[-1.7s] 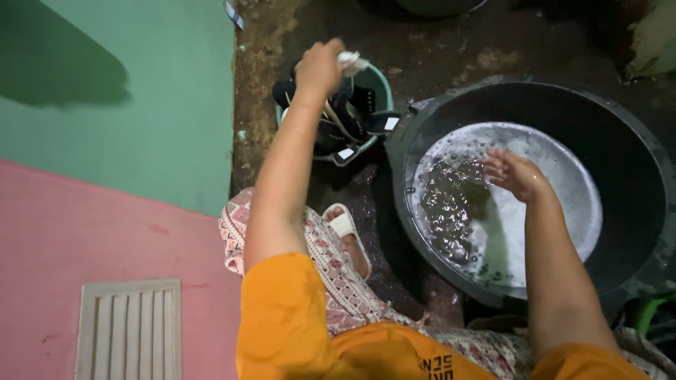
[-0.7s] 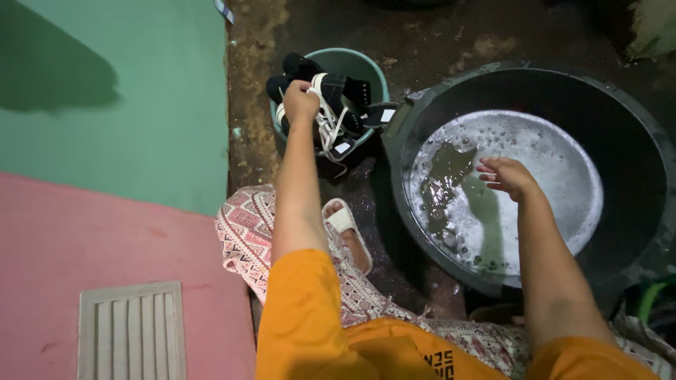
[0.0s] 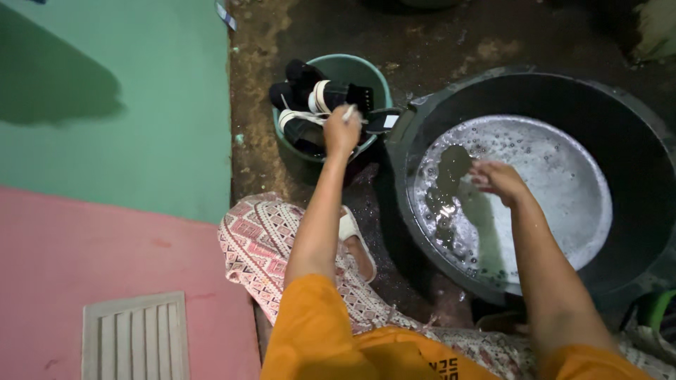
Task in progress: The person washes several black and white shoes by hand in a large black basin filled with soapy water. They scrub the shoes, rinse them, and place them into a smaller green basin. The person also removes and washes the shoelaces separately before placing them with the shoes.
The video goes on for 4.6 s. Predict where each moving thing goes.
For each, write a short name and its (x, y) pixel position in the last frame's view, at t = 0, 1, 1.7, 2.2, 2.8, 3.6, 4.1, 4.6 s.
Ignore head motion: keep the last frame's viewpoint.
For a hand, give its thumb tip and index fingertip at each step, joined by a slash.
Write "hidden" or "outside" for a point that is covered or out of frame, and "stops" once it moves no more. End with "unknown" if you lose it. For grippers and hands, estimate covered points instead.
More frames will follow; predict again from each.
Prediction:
white shoelace: (350, 113) hidden (489, 204) (440, 184) (486, 191) (448, 180) (493, 192) (484, 201)
left hand: (356, 112)/(351, 106) (459, 163)/(461, 170) (467, 180)/(472, 186) (439, 170)/(453, 174) (471, 175)/(479, 177) (475, 156)/(483, 160) (459, 182)/(463, 185) (472, 155)/(489, 159)
right hand: (476, 162)/(472, 164) (483, 187)/(491, 170) (531, 186)/(544, 191) (438, 183)/(434, 186) (515, 185)/(530, 171) (453, 165)/(451, 174) (520, 197)/(524, 202) (437, 174)/(446, 188)

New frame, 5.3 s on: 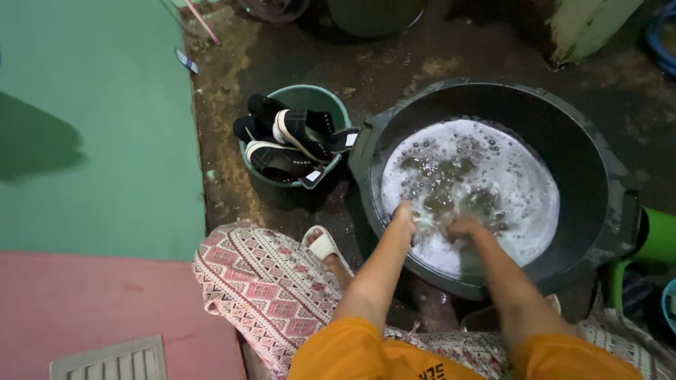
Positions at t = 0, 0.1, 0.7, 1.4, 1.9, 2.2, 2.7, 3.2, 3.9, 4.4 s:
white shoelace: (431, 218) (423, 215) (449, 190) (447, 199) (446, 205) (421, 210) (446, 183) (428, 206) (413, 118) (318, 85)
left hand: (415, 194)/(423, 198) (411, 193)/(420, 196) (440, 177)/(450, 179) (408, 158)/(426, 160) (421, 186)/(429, 191) (404, 188)/(417, 190) (438, 165)/(448, 170) (407, 185)/(420, 192) (420, 103)/(434, 120) (331, 89)/(327, 103)
right hand: (441, 228)/(443, 225) (422, 215)/(420, 217) (463, 180)/(471, 173) (393, 181)/(401, 188) (474, 191)/(490, 184) (418, 204)/(416, 209) (457, 157)/(460, 158) (431, 216)/(433, 213) (425, 146)/(422, 131) (448, 141)/(446, 141)

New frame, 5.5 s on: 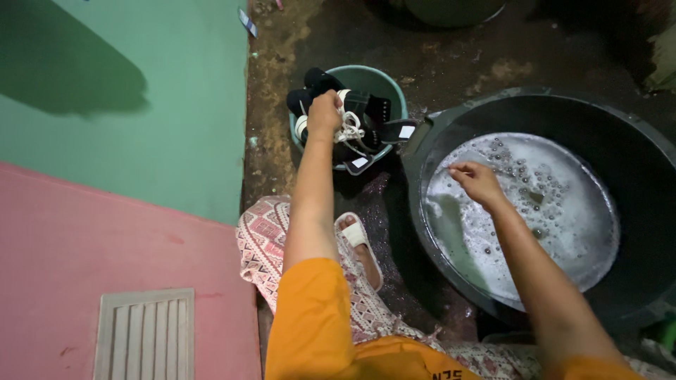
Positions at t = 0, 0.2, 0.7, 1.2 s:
left hand: (335, 109)/(337, 103) (335, 103)/(336, 95) (354, 103)/(351, 93) (332, 98)/(331, 95)
right hand: (452, 173)/(450, 168) (423, 155)/(425, 145) (354, 133)/(355, 126) (354, 123)/(351, 108)

